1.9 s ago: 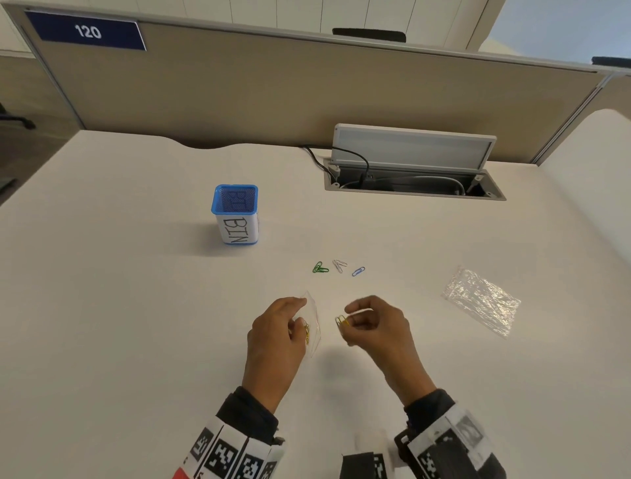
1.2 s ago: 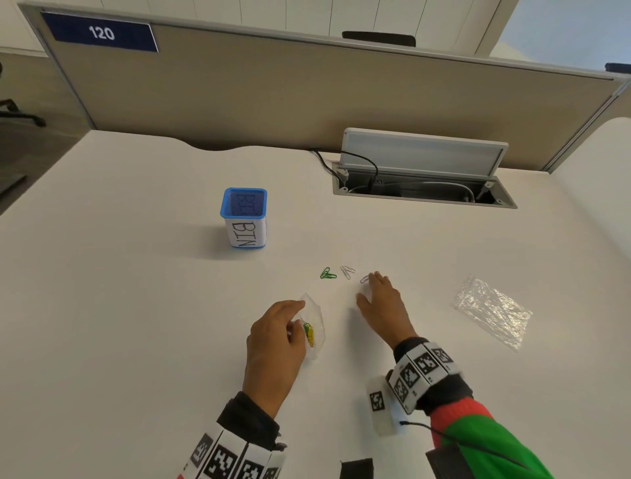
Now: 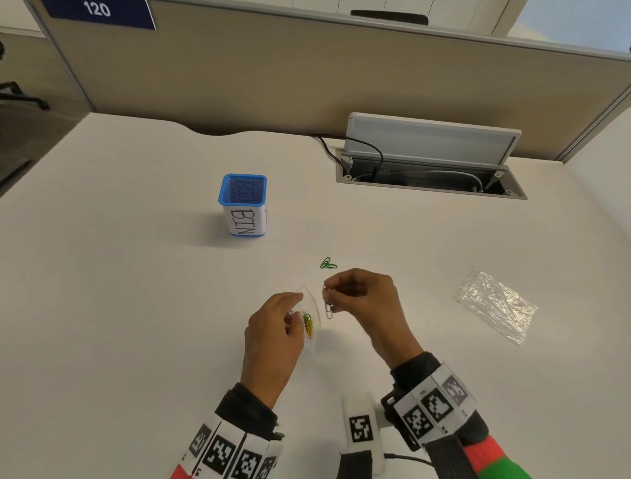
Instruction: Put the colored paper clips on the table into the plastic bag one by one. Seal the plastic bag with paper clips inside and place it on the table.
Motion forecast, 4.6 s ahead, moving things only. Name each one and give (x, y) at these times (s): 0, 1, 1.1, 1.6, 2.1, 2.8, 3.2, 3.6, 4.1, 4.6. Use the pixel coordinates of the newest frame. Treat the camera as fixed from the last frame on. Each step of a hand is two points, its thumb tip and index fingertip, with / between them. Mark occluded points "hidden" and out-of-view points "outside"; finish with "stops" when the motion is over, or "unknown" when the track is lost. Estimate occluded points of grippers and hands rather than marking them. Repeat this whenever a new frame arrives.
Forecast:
clear zip bag of colored paper clips: (309, 318) (299, 316) (300, 316) (304, 316) (305, 306) (320, 311) (338, 338) (352, 363) (372, 359) (394, 351)
green paper clips: (327, 264) hidden hidden (324, 287) hidden hidden hidden hidden hidden hidden
left hand: (302, 313)/(301, 293) (286, 308)/(289, 288) (286, 307)/(289, 288) (295, 309)/(294, 288) (296, 301)/(289, 279) (287, 295)/(289, 270) (313, 321)/(315, 307) (332, 336)/(333, 330) (347, 326)/(347, 325) (364, 325)/(365, 325)
right hand: (326, 296)/(325, 287) (341, 286)/(324, 276) (344, 286)/(330, 286) (320, 298)/(321, 290) (315, 297)/(312, 290) (349, 311)/(344, 304) (372, 323)/(368, 301) (394, 341)/(391, 337) (415, 337)/(411, 336) (426, 334)/(426, 334)

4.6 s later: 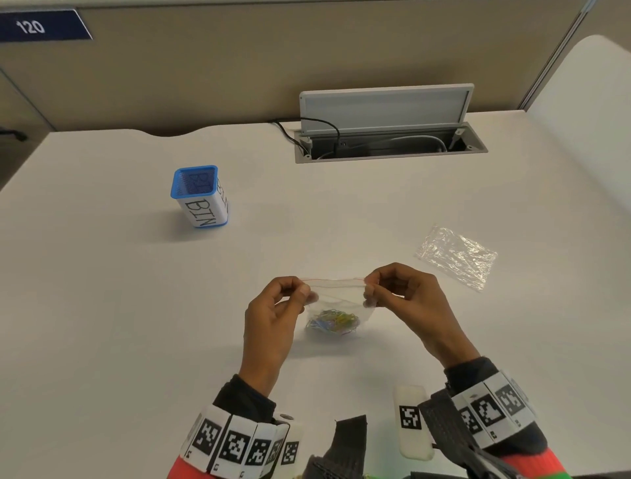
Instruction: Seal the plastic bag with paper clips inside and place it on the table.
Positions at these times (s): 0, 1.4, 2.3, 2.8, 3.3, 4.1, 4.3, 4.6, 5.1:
clear zip bag of colored paper clips: (337, 307) (336, 306) (330, 311) (324, 312) (311, 309) (236, 222) (236, 219) (252, 236) (198, 288)
left hand: (305, 286)/(307, 287) (315, 286)/(315, 283) (316, 290)/(315, 283) (315, 292)/(313, 285) (304, 286)/(299, 281) (234, 260)/(231, 239) (230, 255)/(229, 240) (229, 261)/(229, 246) (174, 291)/(169, 275)
right hand: (367, 288)/(367, 287) (348, 284)/(349, 285) (336, 295)/(340, 295) (332, 293)/(333, 293) (326, 287)/(325, 282) (249, 184)/(246, 187) (251, 177)/(248, 180) (265, 226)/(274, 199) (225, 298)/(220, 281)

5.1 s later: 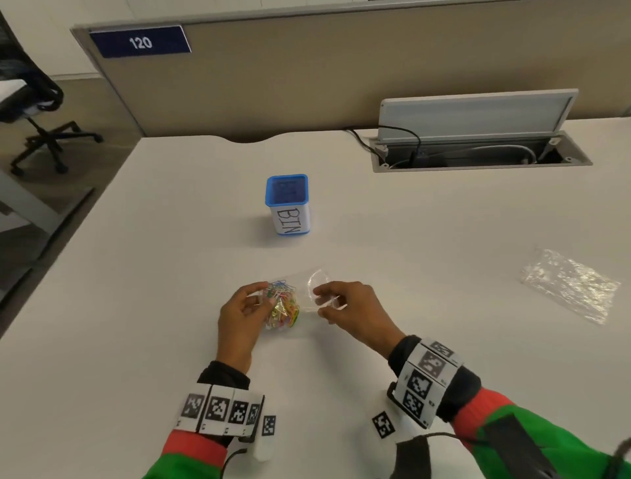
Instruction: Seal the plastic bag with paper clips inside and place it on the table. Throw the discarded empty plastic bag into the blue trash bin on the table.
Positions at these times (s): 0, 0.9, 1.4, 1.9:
empty crinkled plastic bag: (571, 284) (571, 284) (575, 277) (493, 245)
left hand: (273, 300)/(268, 283) (384, 304)/(382, 289) (430, 335)/(428, 321) (378, 392)/(384, 375)
right hand: (322, 310)/(315, 292) (507, 286)/(504, 272) (551, 293)/(567, 268) (506, 254)/(483, 238)

